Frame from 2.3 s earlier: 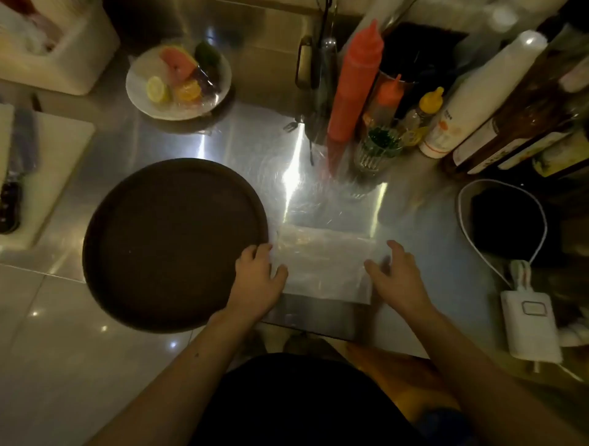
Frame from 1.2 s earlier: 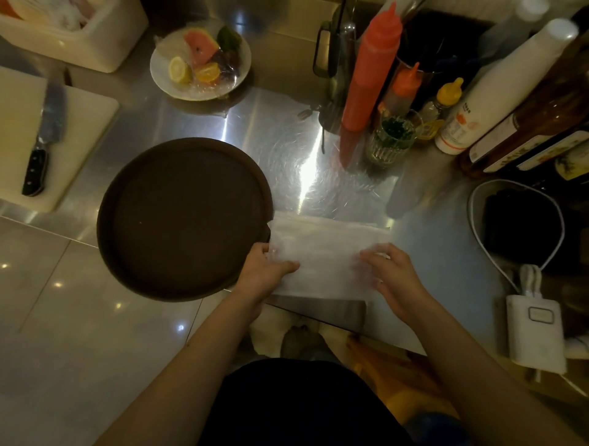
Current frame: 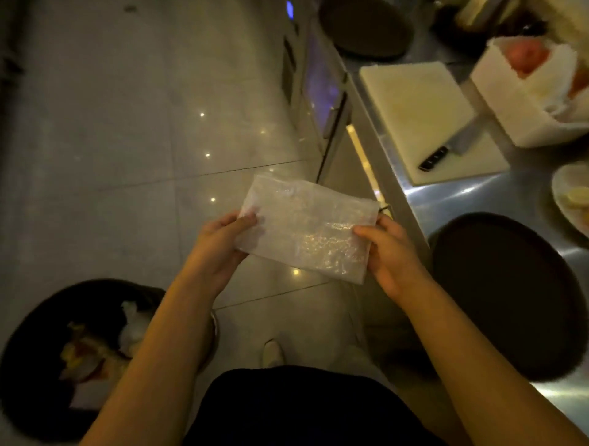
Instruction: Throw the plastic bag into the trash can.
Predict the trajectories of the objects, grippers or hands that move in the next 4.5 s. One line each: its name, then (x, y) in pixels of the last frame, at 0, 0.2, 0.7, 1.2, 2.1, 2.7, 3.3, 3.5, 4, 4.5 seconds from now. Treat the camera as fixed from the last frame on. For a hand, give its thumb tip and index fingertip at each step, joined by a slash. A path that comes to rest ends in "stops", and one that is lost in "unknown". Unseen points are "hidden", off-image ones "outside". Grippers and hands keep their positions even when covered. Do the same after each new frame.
clear plastic bag: (307, 227) (241, 217) (133, 232) (75, 318) outside outside (14, 374) (24, 383) (37, 384) (61, 381)
left hand: (248, 220)/(255, 212) (181, 231)/(189, 221) (97, 290)/(83, 280) (64, 384)/(42, 383) outside outside outside (23, 413)/outside (28, 407)/outside (22, 394)/(13, 397)
right hand: (348, 228)/(347, 213) (283, 210)/(282, 198) (164, 201)/(160, 191) (106, 276)/(74, 270) (49, 346)/(28, 343) (1, 355)/outside (10, 334)/outside (1, 350)/(18, 347) (27, 359)/(35, 329) (56, 339)/(60, 314)

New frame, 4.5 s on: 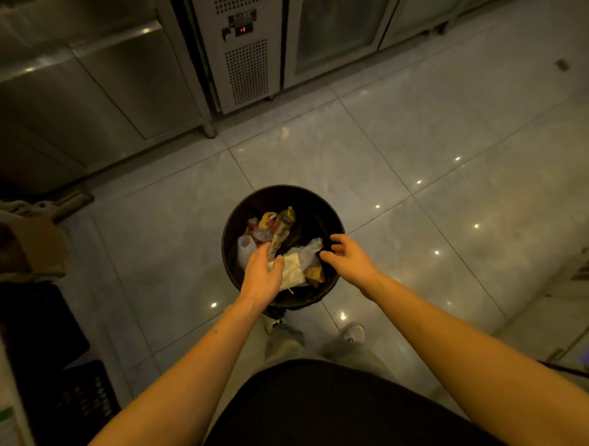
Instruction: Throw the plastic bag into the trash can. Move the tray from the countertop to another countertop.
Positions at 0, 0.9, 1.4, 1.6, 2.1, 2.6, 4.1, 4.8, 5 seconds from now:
left hand: (281, 254)/(269, 240) outside outside outside outside outside outside outside outside
right hand: (321, 252)/(331, 235) outside outside outside outside outside outside outside outside

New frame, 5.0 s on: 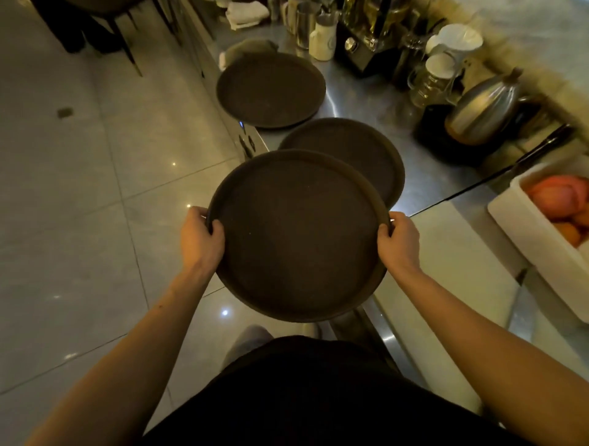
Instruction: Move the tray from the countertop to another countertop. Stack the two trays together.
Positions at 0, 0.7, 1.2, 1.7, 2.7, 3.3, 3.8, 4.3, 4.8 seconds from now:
round brown tray: (298, 235) (305, 169) (326, 174) (335, 180) (336, 179) (335, 174) (347, 179) stops
left hand: (215, 218)/(209, 213) (252, 123)/(255, 120) (281, 125)/(286, 120) (293, 133)/(296, 129) (293, 133)/(295, 131) (293, 132)/(298, 122) (231, 96)/(234, 81) (201, 80)/(199, 69) (229, 78)/(223, 70)
right hand: (384, 223)/(382, 218) (374, 192)/(381, 191) (381, 209)/(390, 207) (388, 211)/(395, 209) (388, 206)/(395, 206) (373, 191)/(391, 188) (281, 116)/(303, 106) (248, 83)/(268, 64) (292, 83)/(311, 68)

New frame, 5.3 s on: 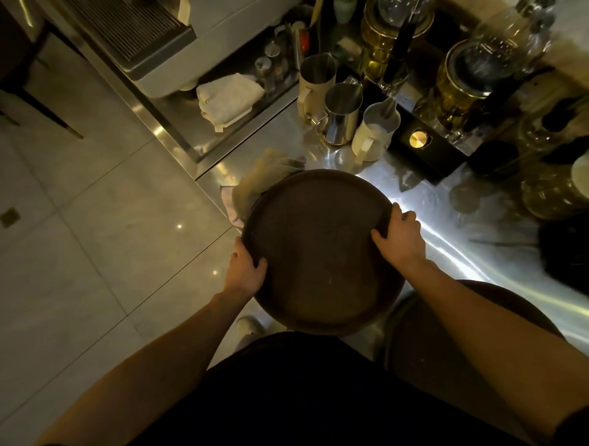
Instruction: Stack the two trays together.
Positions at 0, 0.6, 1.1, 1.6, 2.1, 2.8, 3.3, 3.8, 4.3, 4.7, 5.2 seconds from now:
round brown tray: (321, 251) (329, 252) (339, 287) (400, 354) (472, 388) (472, 381) (467, 381) (465, 380) (468, 382) (466, 387) (461, 381)
left hand: (265, 259)/(246, 237) (260, 247)/(244, 219) (264, 248)/(265, 215) (337, 295)/(343, 264) (416, 328)/(408, 306) (423, 318)/(412, 306) (419, 317)/(405, 302) (414, 324)/(410, 301) (414, 321)/(406, 302) (411, 327)/(404, 301) (405, 320)/(397, 303)
right hand: (373, 231)/(394, 208) (393, 239)/(417, 222) (421, 315)/(466, 302) (489, 427)/(531, 424) outside outside outside outside outside outside outside

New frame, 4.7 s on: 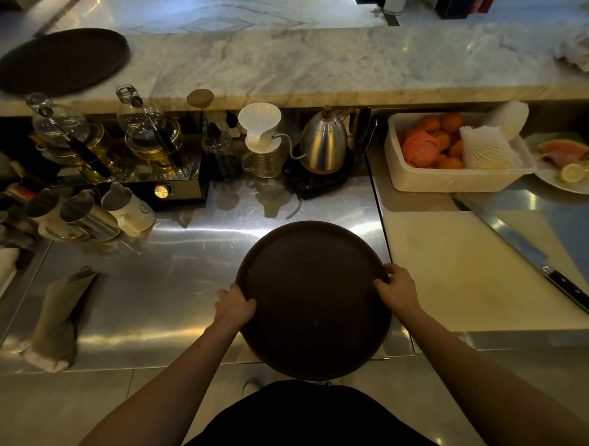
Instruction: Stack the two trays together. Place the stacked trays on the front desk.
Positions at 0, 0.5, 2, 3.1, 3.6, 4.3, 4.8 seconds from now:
round brown tray: (314, 300) (313, 299) (240, 284) outside outside outside (28, 36)
left hand: (251, 300)/(240, 289) (242, 300)/(236, 295) (146, 331)/(134, 307) outside outside outside outside
right hand: (374, 280)/(376, 273) (380, 286)/(384, 285) (329, 243)/(330, 230) (15, 170)/(39, 148) outside outside (90, 8)/(89, 9)

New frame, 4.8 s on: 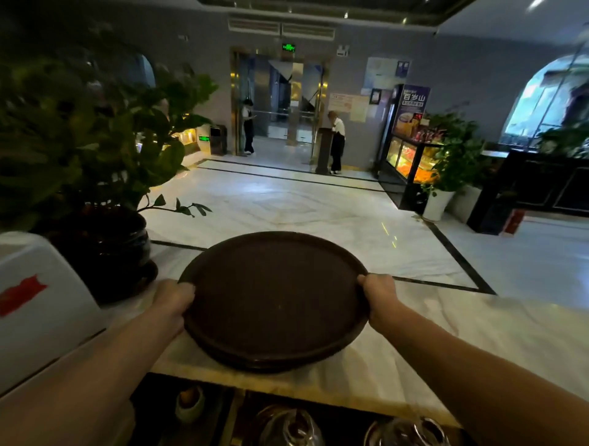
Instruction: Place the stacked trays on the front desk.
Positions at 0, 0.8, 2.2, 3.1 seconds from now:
round brown tray: (275, 297) (262, 319) (264, 313) (266, 308)
left hand: (190, 291)/(186, 289) (187, 308)/(192, 306) (191, 300)/(189, 301) (213, 294)/(196, 284)
right hand: (358, 282)/(358, 284) (342, 305)/(339, 304) (339, 302)/(336, 301) (324, 299)/(332, 292)

